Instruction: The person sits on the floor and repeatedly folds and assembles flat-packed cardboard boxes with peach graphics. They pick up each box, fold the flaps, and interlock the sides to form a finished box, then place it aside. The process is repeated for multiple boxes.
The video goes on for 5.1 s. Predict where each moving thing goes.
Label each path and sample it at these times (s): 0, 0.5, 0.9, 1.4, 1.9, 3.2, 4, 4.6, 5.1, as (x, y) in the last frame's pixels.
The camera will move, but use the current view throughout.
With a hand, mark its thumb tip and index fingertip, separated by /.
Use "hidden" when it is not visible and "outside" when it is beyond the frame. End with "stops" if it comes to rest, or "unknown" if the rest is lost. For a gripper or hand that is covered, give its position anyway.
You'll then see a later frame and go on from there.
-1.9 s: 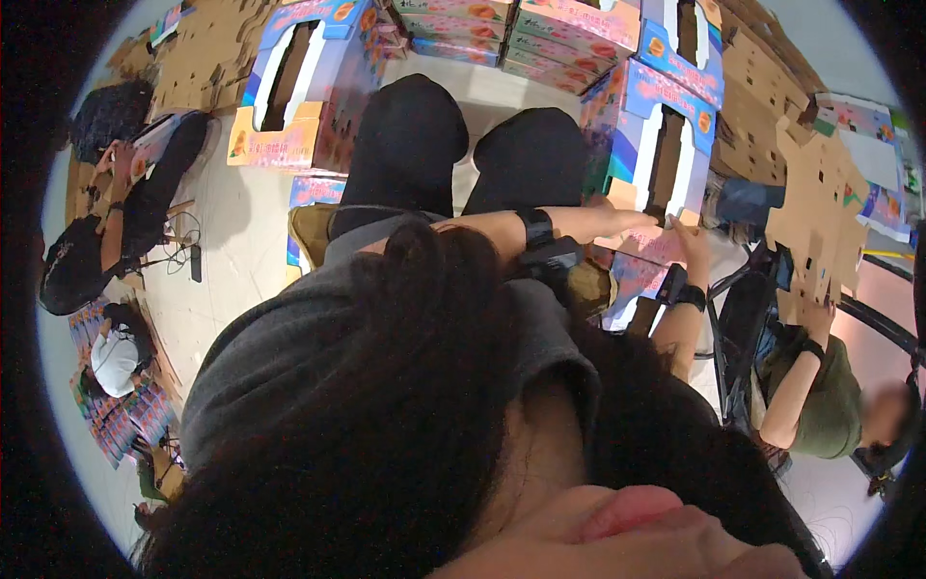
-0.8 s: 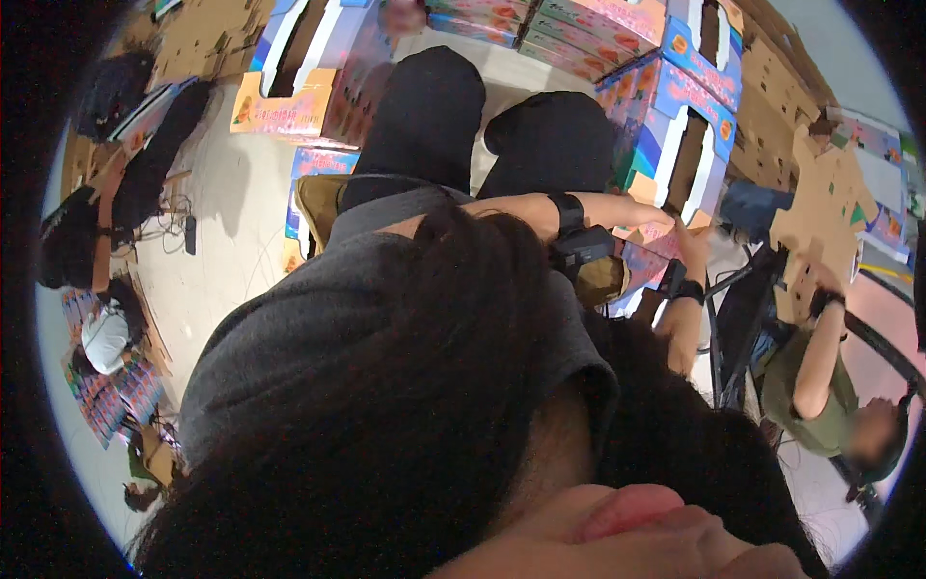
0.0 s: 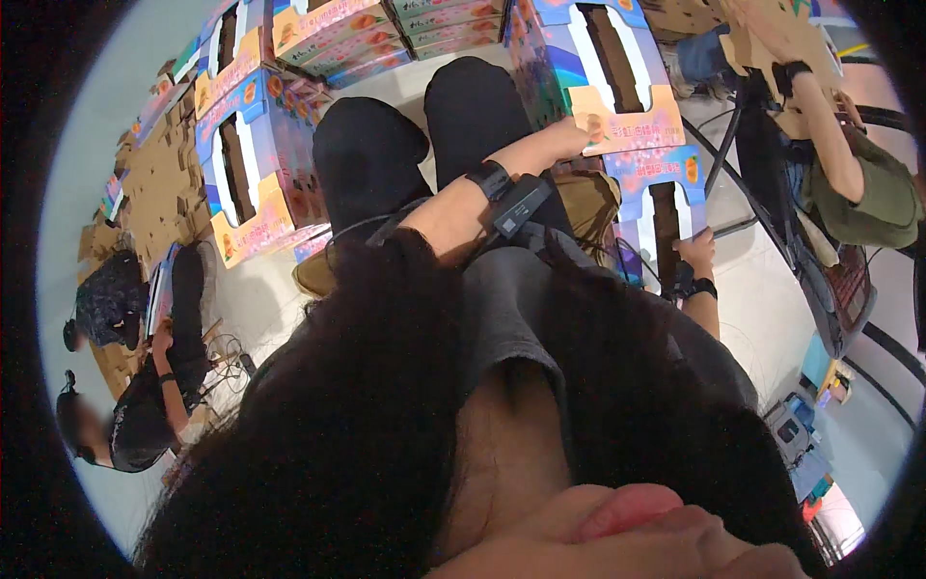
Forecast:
peach-print cardboard box: (313, 249) (313, 249) (313, 249) (313, 249) (313, 249) (313, 249) (313, 249) (353, 289) (359, 281)
left hand: (601, 135)/(595, 137) (604, 133)/(592, 146) (598, 146)/(593, 141) (601, 130)/(549, 101) (586, 132)/(548, 101) (260, 176)/(273, 150) (256, 239)/(244, 236) (384, 336)/(375, 344) (386, 287)/(370, 294)
right hand: (673, 245)/(709, 227) (671, 247)/(707, 230) (667, 249)/(705, 231) (669, 253)/(706, 233) (670, 258)/(705, 236) (450, 86)/(448, 68) (457, 83)/(459, 71) (474, 74)/(467, 52) (477, 76)/(470, 44)

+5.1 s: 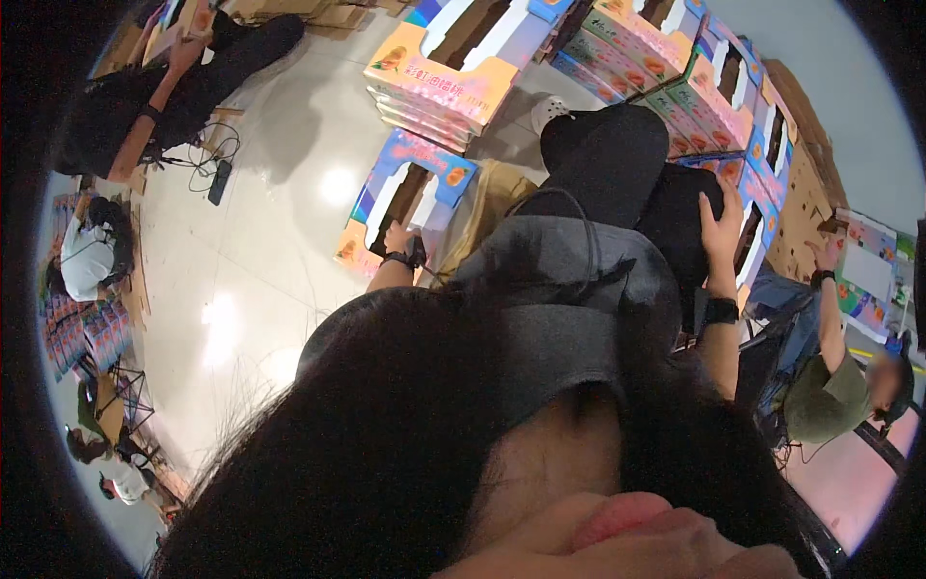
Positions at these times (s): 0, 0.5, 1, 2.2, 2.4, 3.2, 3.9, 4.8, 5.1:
peach-print cardboard box: hidden (459, 43) (459, 43) (459, 43) (459, 43) (459, 43) (459, 43) (483, 30) (473, 20)
left hand: (419, 232)/(396, 223) (419, 244)/(400, 236) (429, 240)/(409, 224) (411, 230)/(407, 233) (409, 233)/(401, 233) (409, 225)/(401, 224) (433, 99)/(467, 123) (463, 61)/(480, 67) (433, 51)/(461, 50)

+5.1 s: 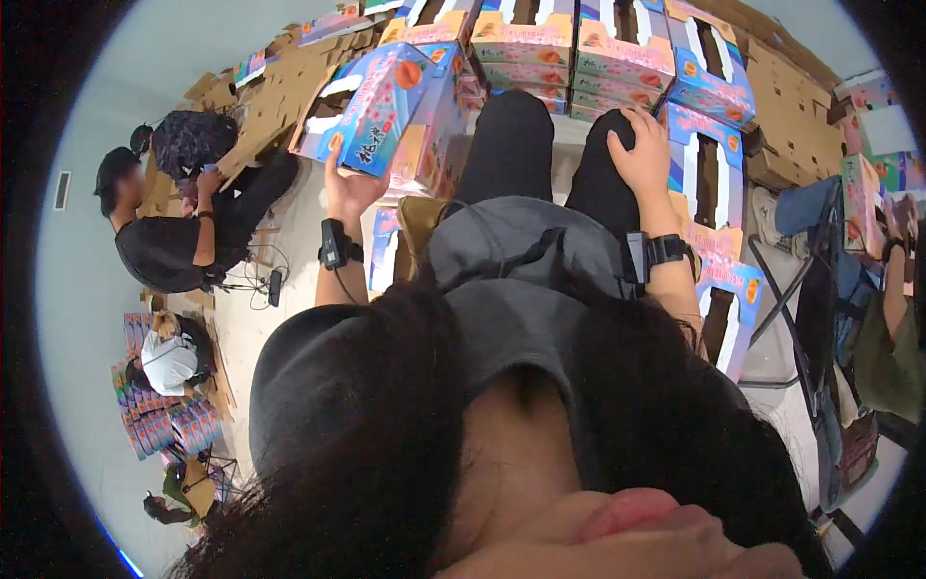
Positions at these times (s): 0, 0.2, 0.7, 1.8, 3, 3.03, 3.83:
peach-print cardboard box: (365, 110) (354, 108) (437, 65) (485, 114) (745, 162) (745, 165) (731, 159)
left hand: (340, 144)/(368, 134) (343, 155)/(359, 146) (288, 148)/(262, 87) (293, 155)/(320, 131) (715, 218)/(677, 151) (716, 224)/(680, 160) (713, 233)/(690, 191)
right hand: (613, 133)/(625, 109) (613, 133)/(625, 108) (621, 135)/(633, 111) (657, 107)/(647, 64) (775, 261)/(754, 242) (776, 262)/(755, 244) (767, 220)/(748, 221)

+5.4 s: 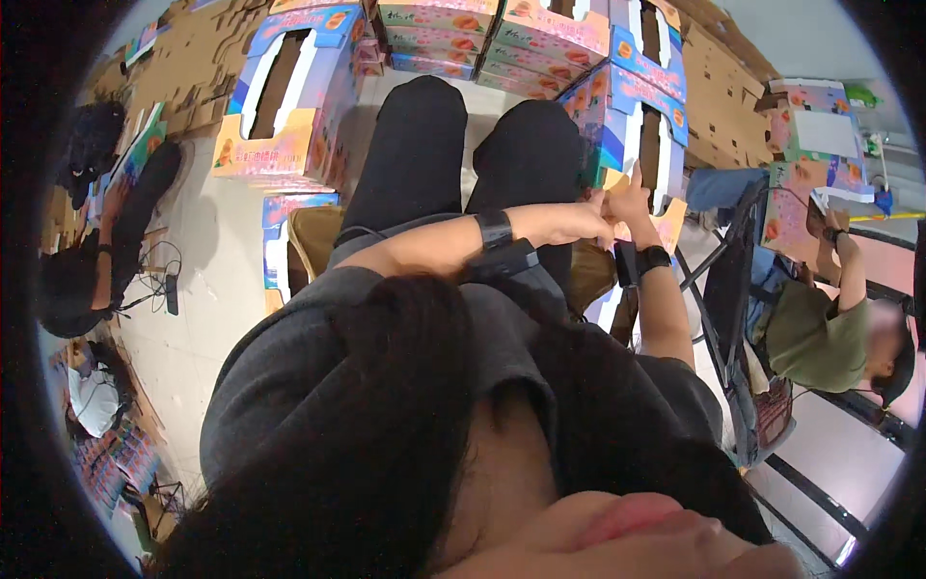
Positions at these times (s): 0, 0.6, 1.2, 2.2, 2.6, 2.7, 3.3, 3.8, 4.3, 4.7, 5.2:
left hand: (606, 243)/(597, 192) (615, 245)/(613, 202) (612, 244)/(603, 206) (614, 230)/(604, 209) (634, 210)/(630, 187) (634, 166)/(638, 137) (284, 131)/(273, 116) (321, 144)/(305, 117) (336, 167)/(304, 116) (319, 141)/(290, 108) (270, 208)/(264, 194)
right hand: (602, 192)/(639, 161) (584, 199)/(625, 161) (636, 205)/(678, 205) (608, 191)/(658, 182) (613, 195)/(662, 185) (617, 193)/(663, 184) (555, 176)/(567, 113) (512, 175)/(528, 110) (507, 175)/(520, 111) (511, 175)/(526, 115) (518, 147)/(525, 115)

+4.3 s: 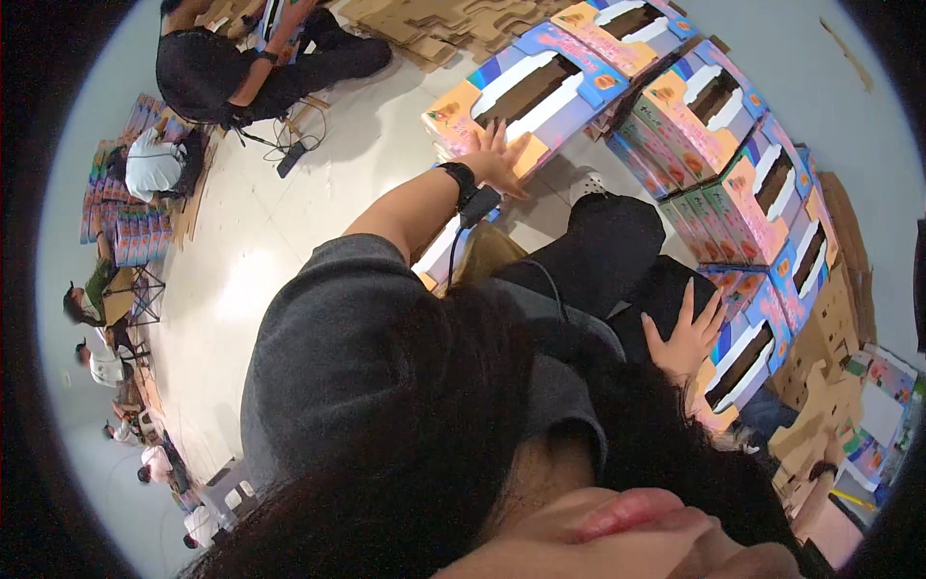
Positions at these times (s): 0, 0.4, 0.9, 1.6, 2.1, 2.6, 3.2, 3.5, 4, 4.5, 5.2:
left hand: (523, 197)/(526, 133) (527, 167)/(520, 117) (452, 186)/(452, 168) (453, 157)/(458, 168) (484, 159)/(479, 167) (483, 156)/(484, 169) (478, 159)/(491, 186) (478, 159)/(488, 187) (478, 160)/(487, 187) (480, 163)/(484, 178) (479, 161)/(494, 161)
right hand: (650, 318)/(694, 280) (652, 319)/(696, 286) (674, 306)/(696, 287) (534, 152)/(547, 155) (513, 162)/(547, 158) (508, 162)/(544, 156) (506, 162)/(541, 154) (505, 166)/(536, 159) (506, 163)/(537, 159) (509, 163)/(536, 163) (508, 163)/(529, 166)

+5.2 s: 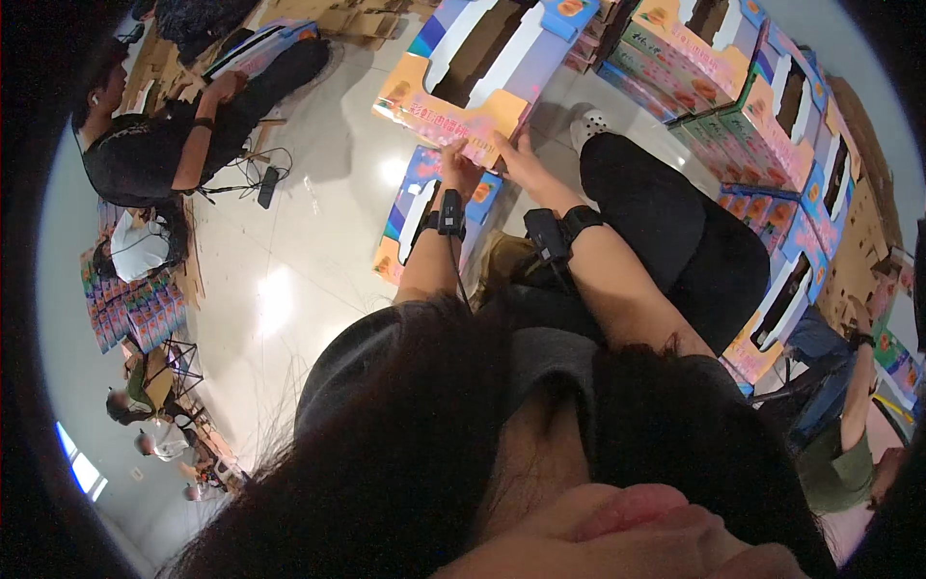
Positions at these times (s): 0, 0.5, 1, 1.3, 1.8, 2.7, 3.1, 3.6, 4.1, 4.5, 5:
peach-print cardboard box: hidden hidden hidden hidden (705, 412) (705, 412) (705, 412) (710, 405) (712, 406) (723, 400) (774, 354)
left hand: (460, 139)/(477, 131) (462, 134)/(480, 133) (456, 129)/(388, 140) (411, 139)/(379, 133) (452, 167)/(452, 149) (662, 176)/(672, 156) (685, 225)/(696, 214) (664, 242)/(674, 227) (649, 273)/(662, 250) stops
right hand: (494, 133)/(518, 125) (496, 128)/(514, 121) (492, 118)/(530, 89) (571, 158)/(579, 114) (648, 297)/(643, 267) (766, 386)/(786, 374) (705, 401)/(707, 411) (681, 388)/(687, 396) (678, 382)/(693, 384) (699, 372)/(726, 374) (771, 304)/(804, 310)

